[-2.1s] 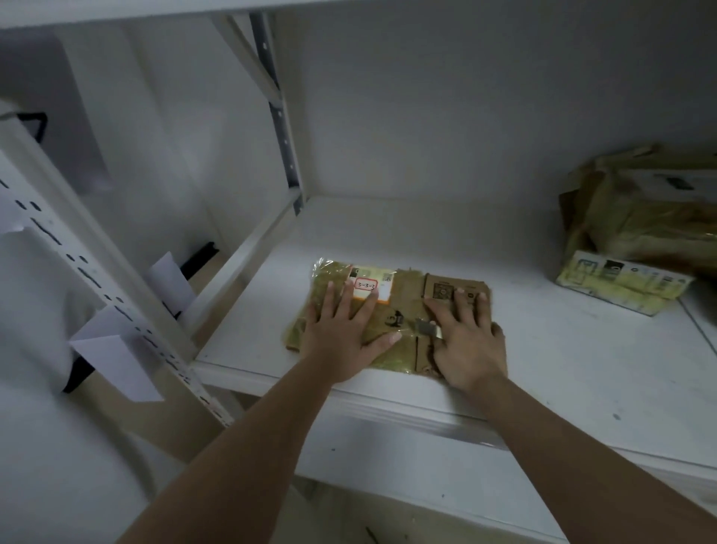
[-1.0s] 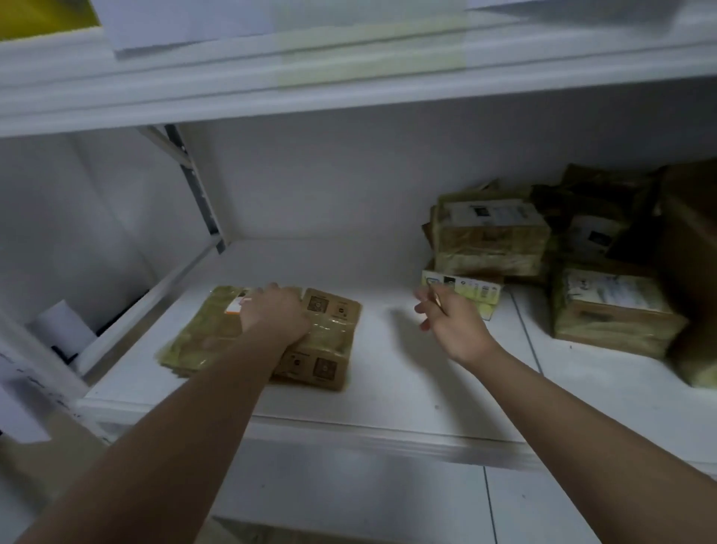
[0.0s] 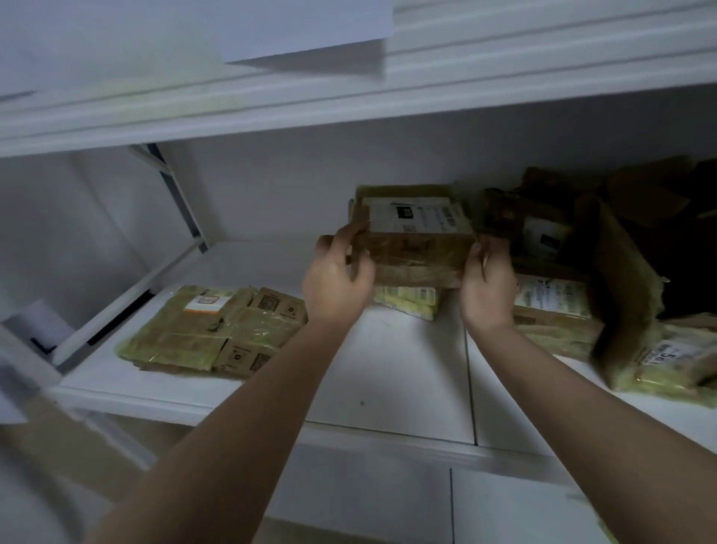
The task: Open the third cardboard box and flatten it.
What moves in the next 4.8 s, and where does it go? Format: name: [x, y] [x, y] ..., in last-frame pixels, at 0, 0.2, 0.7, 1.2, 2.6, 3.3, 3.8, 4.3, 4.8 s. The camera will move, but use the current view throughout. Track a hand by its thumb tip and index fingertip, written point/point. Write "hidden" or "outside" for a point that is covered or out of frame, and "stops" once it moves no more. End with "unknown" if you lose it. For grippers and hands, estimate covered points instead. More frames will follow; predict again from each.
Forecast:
taped cardboard box with large white shipping label: [412, 237] [392, 268] [385, 350] [390, 351] [405, 362] [402, 368] [401, 367] [400, 364] [410, 370]
yellow utility knife: [483, 257] [463, 285] [457, 405] [469, 394] [476, 412] [495, 365] [463, 376] [463, 440] [519, 426]
left hand: [362, 252]/[362, 222] [335, 296]/[333, 264] [334, 392]/[335, 358] [352, 390]/[357, 373] [443, 369]/[438, 338] [443, 370]/[435, 339] [439, 367]/[436, 336] [443, 367]/[437, 337] [444, 406]/[450, 355]
right hand: [478, 244]/[470, 241] [453, 279]/[453, 267] [446, 410]/[471, 394] [472, 404]/[463, 405] [480, 431]/[478, 437] [502, 378]/[493, 385] [470, 381]/[465, 383] [468, 460]/[458, 471] [522, 440]/[512, 442]

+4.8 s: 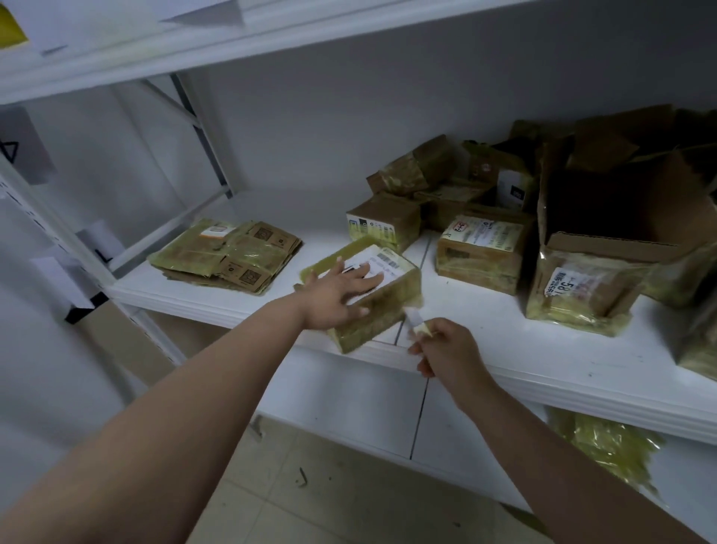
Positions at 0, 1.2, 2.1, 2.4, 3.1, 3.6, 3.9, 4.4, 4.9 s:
taped cardboard box with large white shipping label: [363, 292] [363, 296] [356, 294] [372, 295] [375, 297] [367, 297] [359, 303] [351, 306] [349, 306]
yellow utility knife: [419, 325] [394, 359] [386, 308] [401, 308] [406, 311] [431, 310] [447, 317] [411, 314] [415, 329]
left hand: [365, 306]/[380, 272] [356, 303]/[362, 269] [338, 327]/[360, 272] [349, 325]/[379, 272] [351, 332]/[386, 278] [346, 336]/[374, 276] [329, 342]/[354, 277] [314, 346]/[337, 280] [312, 344]/[333, 280]
right hand: [420, 336]/[411, 336] [390, 366]/[375, 343] [394, 325]/[384, 285] [407, 320]/[398, 274] [413, 319]/[404, 289] [403, 321]/[418, 271] [441, 308]/[449, 317] [420, 310]/[425, 320] [427, 342]/[432, 345]

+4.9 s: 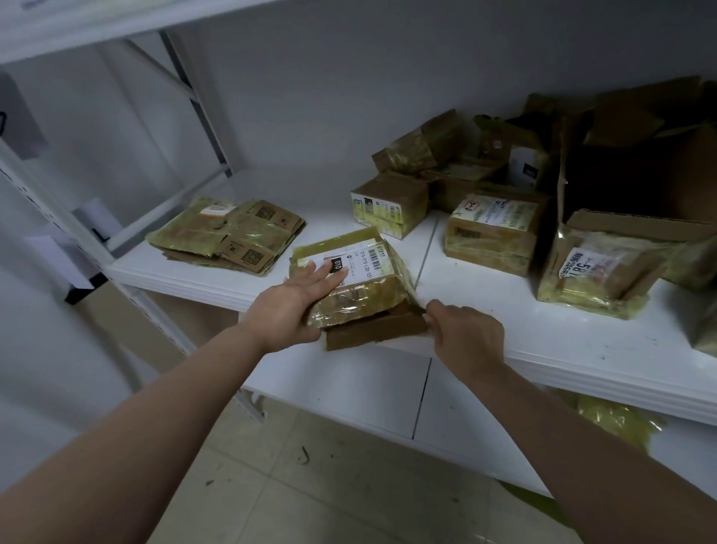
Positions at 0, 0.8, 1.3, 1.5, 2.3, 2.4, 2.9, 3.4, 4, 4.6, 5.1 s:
taped cardboard box with large white shipping label: [356, 287] [361, 281] [374, 278] [373, 277] [340, 302] [342, 301] [345, 306] [361, 321] [368, 319] [290, 263] [212, 207]
yellow utility knife: [423, 311] [402, 253] [414, 281] [419, 285] hidden hidden hidden hidden hidden [339, 253] [258, 200]
left hand: [317, 326]/[340, 260] [343, 261]/[339, 241] [364, 295]/[359, 245] [347, 318]/[353, 245] [332, 304]/[313, 318] [344, 303]/[328, 293] [368, 330]/[349, 287] [395, 348]/[375, 294] [342, 315]/[297, 307] [263, 254]/[228, 241] [184, 195]/[160, 182]
right hand: [435, 324]/[440, 327] [390, 259]/[403, 243] [422, 296]/[414, 254] [429, 301]/[428, 248] [380, 280]/[375, 269] [376, 301]/[367, 275] [377, 306]/[367, 282] [414, 301]/[404, 289] [410, 312]/[403, 281] [336, 253]/[341, 229] [248, 196]/[255, 181]

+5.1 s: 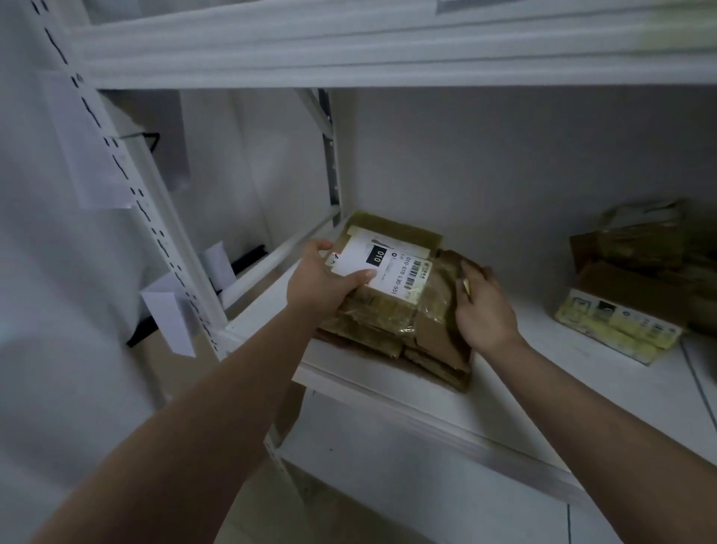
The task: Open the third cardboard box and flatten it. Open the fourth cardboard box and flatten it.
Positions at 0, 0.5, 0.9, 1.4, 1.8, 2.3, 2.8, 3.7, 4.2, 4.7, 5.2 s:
taped cardboard box with large white shipping label: [398, 286] [396, 314] [398, 319] [388, 326] [385, 322] [361, 305] stops
small cardboard box with yellow-taped side label: [623, 311] [623, 311] [623, 311] [623, 311] [623, 311] [623, 311] [625, 309] [608, 380] [640, 430] [659, 405] [649, 416]
yellow utility knife: [466, 287] [423, 328] [418, 326] [409, 335] [456, 327] [570, 343] outside outside outside outside outside
left hand: [374, 270]/[332, 244] [376, 311]/[360, 274] [375, 321]/[359, 286] [367, 328]/[349, 290] [375, 332]/[346, 286] [440, 320]/[432, 278] [613, 337]/[623, 270] [634, 440]/[614, 364] [684, 489]/[651, 412] outside/[702, 434] [695, 416]/[681, 378]
right hand: [458, 282]/[458, 259] [424, 329]/[422, 300] [423, 334]/[422, 301] [412, 345]/[416, 309] [444, 316]/[447, 297] [562, 331]/[552, 330] outside outside/[704, 376] outside outside outside

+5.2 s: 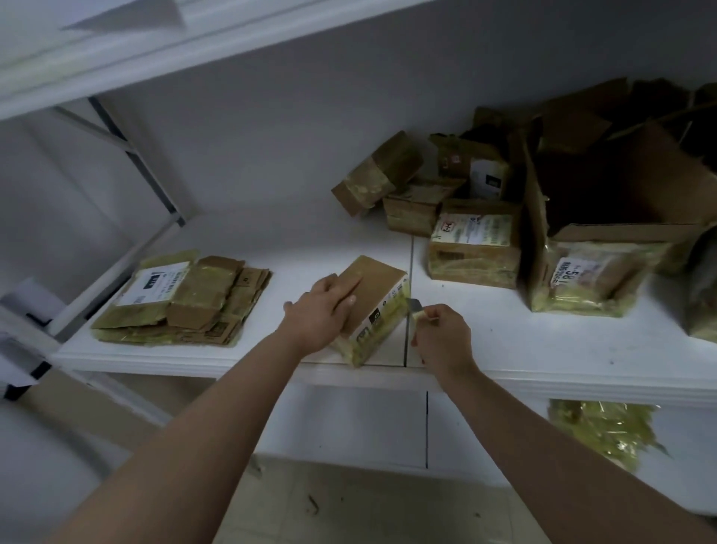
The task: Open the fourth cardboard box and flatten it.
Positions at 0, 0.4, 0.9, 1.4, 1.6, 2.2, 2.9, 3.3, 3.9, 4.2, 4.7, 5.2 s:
small cardboard box with yellow-taped side label: [367, 305] [369, 307] [370, 307] [370, 307] [365, 309] [364, 308] [359, 310] [360, 309] [368, 333] [368, 334] stops
yellow utility knife: [417, 310] [412, 292] [403, 322] [404, 353] [409, 360] [413, 360] [415, 358] [413, 369] [440, 345] [433, 340] [434, 339] [424, 344]
left hand: [352, 294]/[357, 272] [375, 311]/[367, 278] [371, 311]/[359, 275] [374, 311]/[357, 277] [376, 312]/[353, 280] [381, 307]/[354, 278] [386, 308]/[348, 289] [391, 306]/[348, 290] [386, 361]/[366, 292] [383, 349]/[366, 290] [378, 349]/[363, 294] [379, 350]/[363, 296]
right hand: [425, 320]/[413, 320] [420, 301]/[414, 302] [409, 325]/[402, 328] [408, 359]/[407, 363] [412, 367]/[413, 369] [413, 367]/[417, 365] [420, 370]/[421, 374] [419, 381]/[415, 374] [443, 345]/[447, 349] [435, 336]/[436, 347] [437, 337]/[435, 344] [435, 344]/[434, 346]

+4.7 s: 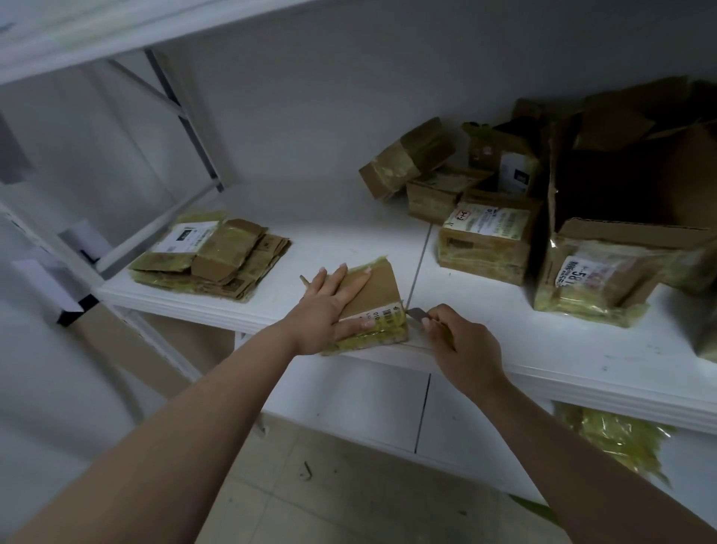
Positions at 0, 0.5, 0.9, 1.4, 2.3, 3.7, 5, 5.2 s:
small cardboard box with yellow-taped side label: [364, 307] [363, 308] [364, 307] [366, 302] [354, 298] [355, 286] [363, 299] [365, 307]
yellow utility knife: [427, 320] [418, 324] [416, 332] [429, 308] hidden hidden [380, 353] [390, 384]
left hand: [372, 320]/[366, 268] [372, 321]/[367, 270] [373, 324]/[368, 270] [371, 336]/[353, 266] [350, 299]/[352, 281] [350, 304]/[348, 272] [346, 317]/[355, 280] [350, 320]/[356, 280]
right hand: [429, 317]/[428, 325] [428, 325]/[427, 327] [436, 348]/[435, 343] [399, 327]/[420, 289] [376, 326]/[384, 290] [380, 291]/[379, 253] [377, 360]/[366, 333] [392, 384]/[374, 363]

